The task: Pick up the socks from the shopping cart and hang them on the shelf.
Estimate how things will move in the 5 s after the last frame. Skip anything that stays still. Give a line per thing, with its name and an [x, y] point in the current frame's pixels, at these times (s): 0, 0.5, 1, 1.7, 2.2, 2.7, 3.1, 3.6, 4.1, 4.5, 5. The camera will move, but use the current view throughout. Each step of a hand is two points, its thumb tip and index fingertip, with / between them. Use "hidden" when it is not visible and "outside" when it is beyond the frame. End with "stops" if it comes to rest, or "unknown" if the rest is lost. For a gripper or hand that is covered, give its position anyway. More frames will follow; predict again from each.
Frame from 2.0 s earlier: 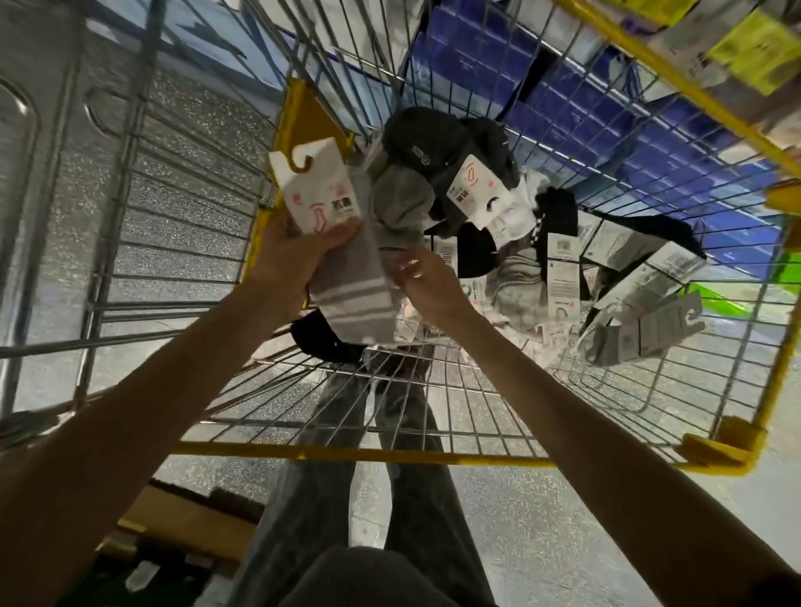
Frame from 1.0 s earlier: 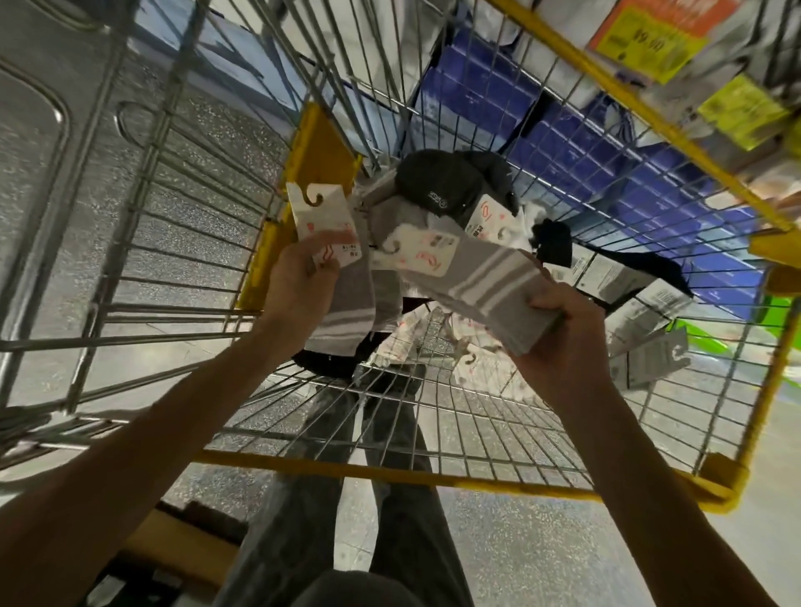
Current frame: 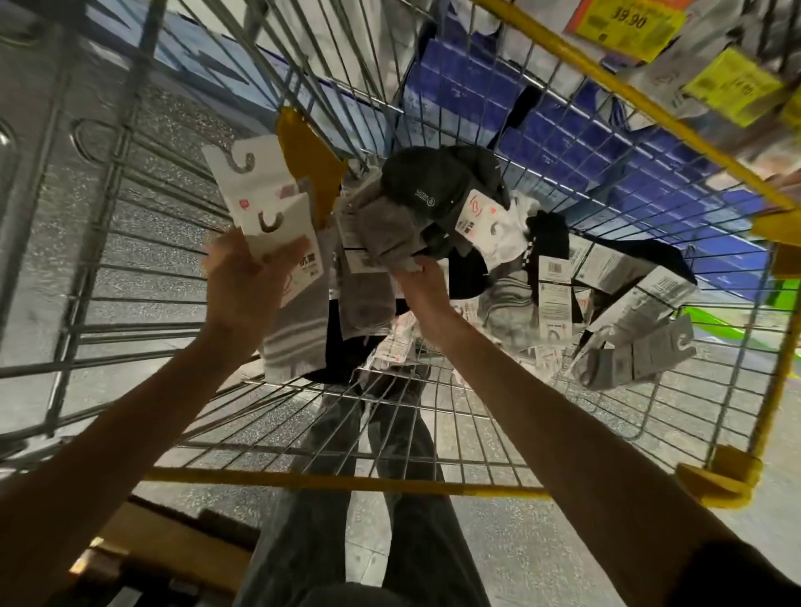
grey socks with white stripes: [260, 213] [267, 224] [278, 234] [367, 220] hidden hidden hidden hidden hidden hidden hidden
grey socks with white stripes: [295, 290] [294, 297] [301, 309] [393, 278] [605, 209] hidden hidden hidden outside outside outside
grey socks with white stripes: [365, 294] [359, 298] [420, 275] [507, 244] hidden hidden hidden hidden hidden hidden hidden
left hand: [310, 236]/[282, 231] [309, 259]/[292, 246] [313, 273]/[300, 260] [392, 186]/[401, 191] outside unknown
right hand: [391, 264]/[396, 261] [338, 281]/[384, 268] [438, 295]/[419, 302] [443, 290]/[439, 274] [760, 238]/outside unknown

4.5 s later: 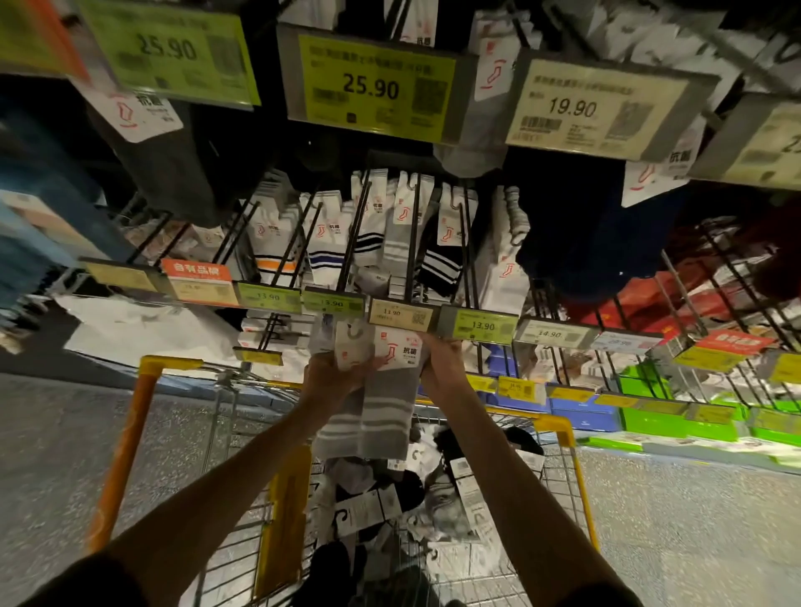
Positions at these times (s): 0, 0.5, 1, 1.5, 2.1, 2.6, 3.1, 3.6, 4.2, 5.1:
grey socks with white stripes: hidden hidden hidden hidden hidden hidden hidden [338, 370] [360, 379] [391, 387]
grey socks with white stripes: [342, 398] [348, 386] [355, 371] [362, 396] [376, 403] [385, 381] [393, 352] [404, 277] [407, 266] [407, 266]
grey socks with white stripes: [390, 382] [394, 373] [402, 337] [404, 243] [404, 243] [404, 243] [404, 243] hidden hidden hidden
left hand: [384, 365]/[370, 360] [384, 353]/[370, 351] [370, 330]/[356, 333] [371, 355]/[365, 364] [380, 354]/[384, 362] [384, 337]/[386, 345] [365, 324]/[360, 325] [355, 344]/[347, 347] [376, 361]/[366, 361] [398, 363]/[391, 324]
right hand: [409, 337]/[406, 324] [408, 334]/[406, 325] [419, 337]/[412, 349] [398, 359]/[385, 369] [398, 370]/[409, 368] [418, 340]/[429, 346] [421, 329]/[427, 323] [419, 326]/[411, 327] [395, 327]/[393, 338] [404, 339]/[404, 337]

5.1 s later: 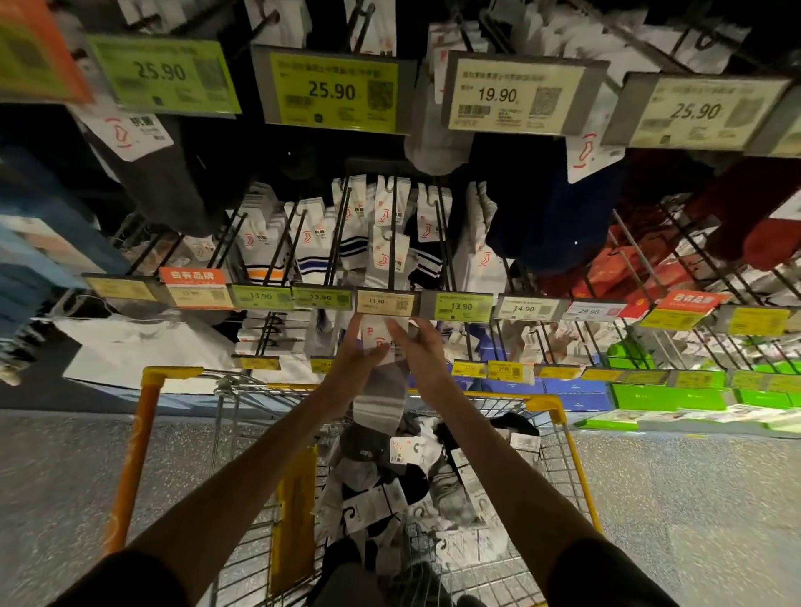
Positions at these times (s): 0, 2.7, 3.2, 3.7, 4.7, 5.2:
grey socks with white stripes: [382, 369] [377, 243] [377, 243] hidden hidden hidden
black ankle socks with white tag: hidden hidden [348, 584] [348, 584] [378, 556] [416, 538]

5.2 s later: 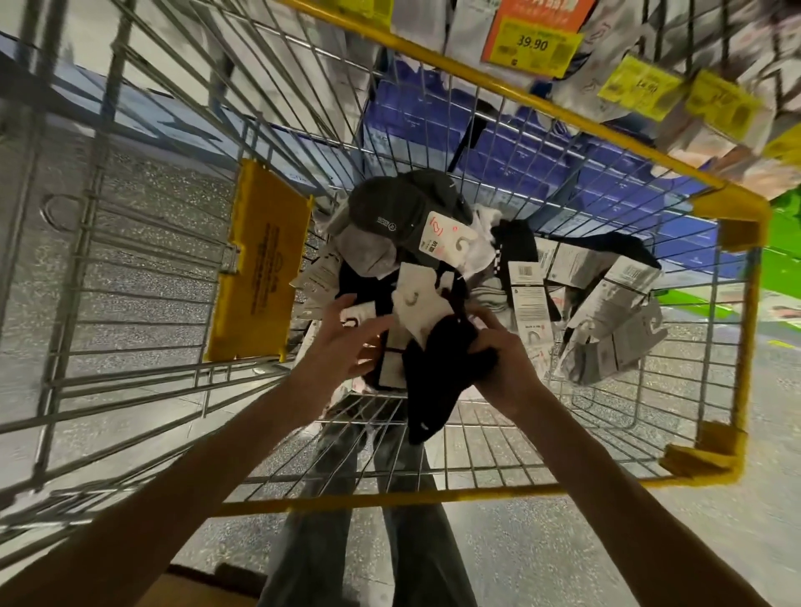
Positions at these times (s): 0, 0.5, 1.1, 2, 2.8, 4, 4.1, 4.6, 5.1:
black ankle socks with white tag: [438, 350] [423, 346] [404, 331] [415, 308] [464, 278] [382, 308] [375, 312] [412, 325] [331, 316]
black ankle socks with white tag: [365, 332] [379, 321] [366, 291] [383, 290] [371, 257] [357, 281] [353, 280] [394, 336] hidden
left hand: [397, 330]/[371, 297] [412, 316]/[406, 294] [377, 257]/[375, 268] [374, 253]/[383, 244] [348, 277]/[366, 242] [359, 262]/[375, 278] [366, 265]/[374, 280] [427, 293]/[386, 259] [341, 284]/[333, 281]
right hand: [467, 350]/[455, 312] [418, 324]/[434, 293] [421, 311]/[425, 298] [438, 278]/[439, 265] [491, 260]/[509, 246] [354, 345]/[374, 279] [348, 340]/[390, 279] [418, 328]/[413, 296] [408, 317]/[424, 308]

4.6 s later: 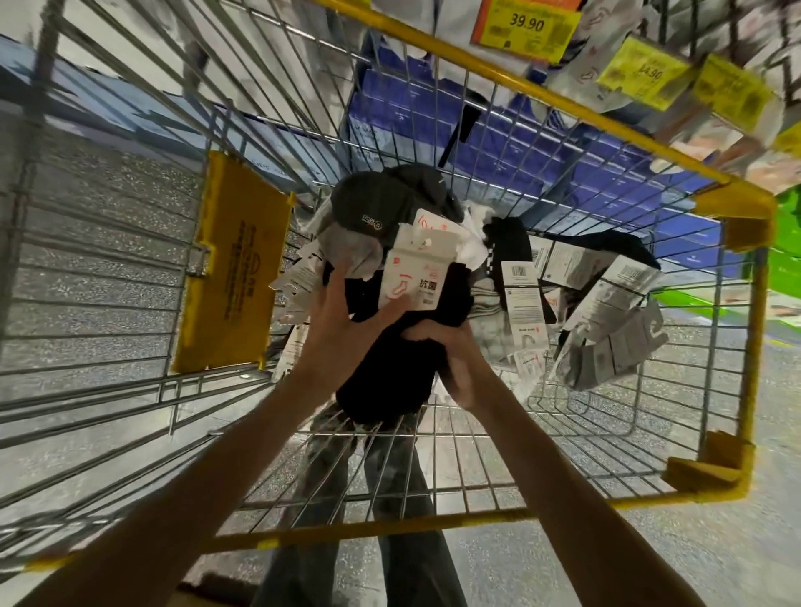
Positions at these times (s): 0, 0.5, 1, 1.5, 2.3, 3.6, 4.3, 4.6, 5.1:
black ankle socks with white tag: [398, 332] [311, 321] [291, 335] [297, 279] hidden hidden hidden hidden hidden
black ankle socks with white tag: hidden [404, 298] [392, 314] [471, 290] hidden hidden hidden hidden hidden
left hand: [414, 297]/[370, 260] [321, 287]/[313, 283] [301, 300]/[289, 293] [321, 250]/[294, 217] unknown
right hand: [404, 335]/[399, 300] [396, 320]/[413, 310] [380, 314]/[409, 316] [484, 282]/[443, 291] unknown

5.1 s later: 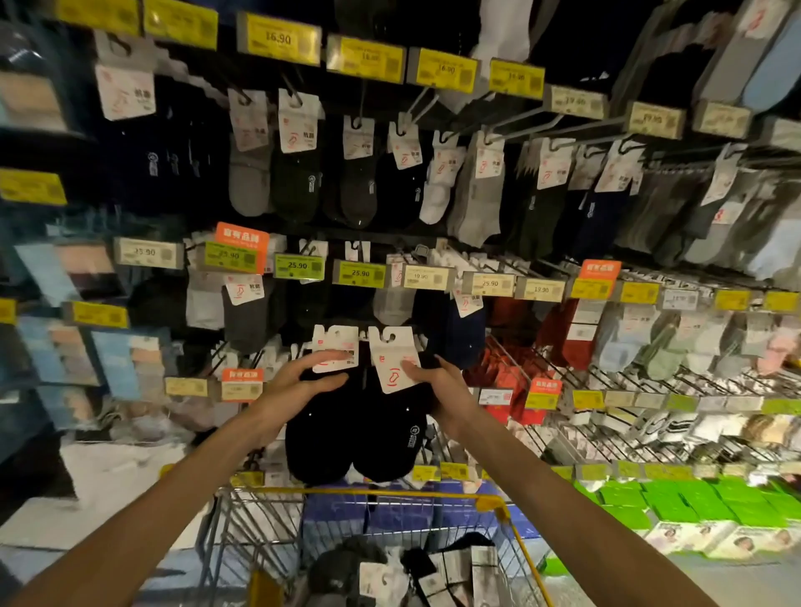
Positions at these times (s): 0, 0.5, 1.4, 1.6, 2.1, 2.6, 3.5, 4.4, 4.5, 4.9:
black ankle socks with white tag: [322, 411] [377, 206] [364, 189] [356, 183] [358, 186] [387, 207] [432, 204] [435, 179] [435, 174] [426, 172]
black ankle socks with white tag: hidden hidden hidden hidden hidden hidden [399, 218] [369, 207] stops
black ankle socks with white tag: [392, 407] [450, 208] [427, 176] [418, 177] [411, 182] [428, 150] hidden hidden hidden hidden
left hand: [347, 374]/[352, 355] [403, 168]/[410, 139] [383, 152]/[394, 129] [379, 149]/[387, 125] [389, 155]/[342, 83] [412, 177]/[382, 127] [397, 169]/[409, 152] [347, 153]/[362, 139] stops
right hand: [401, 370]/[401, 360] [466, 167]/[473, 164] [443, 130]/[456, 124] [435, 131]/[450, 135] [421, 137]/[431, 153] [410, 144]/[408, 156] [426, 165]/[451, 148] [427, 135]/[444, 121] [431, 129]/[454, 110] [431, 130]/[447, 113]

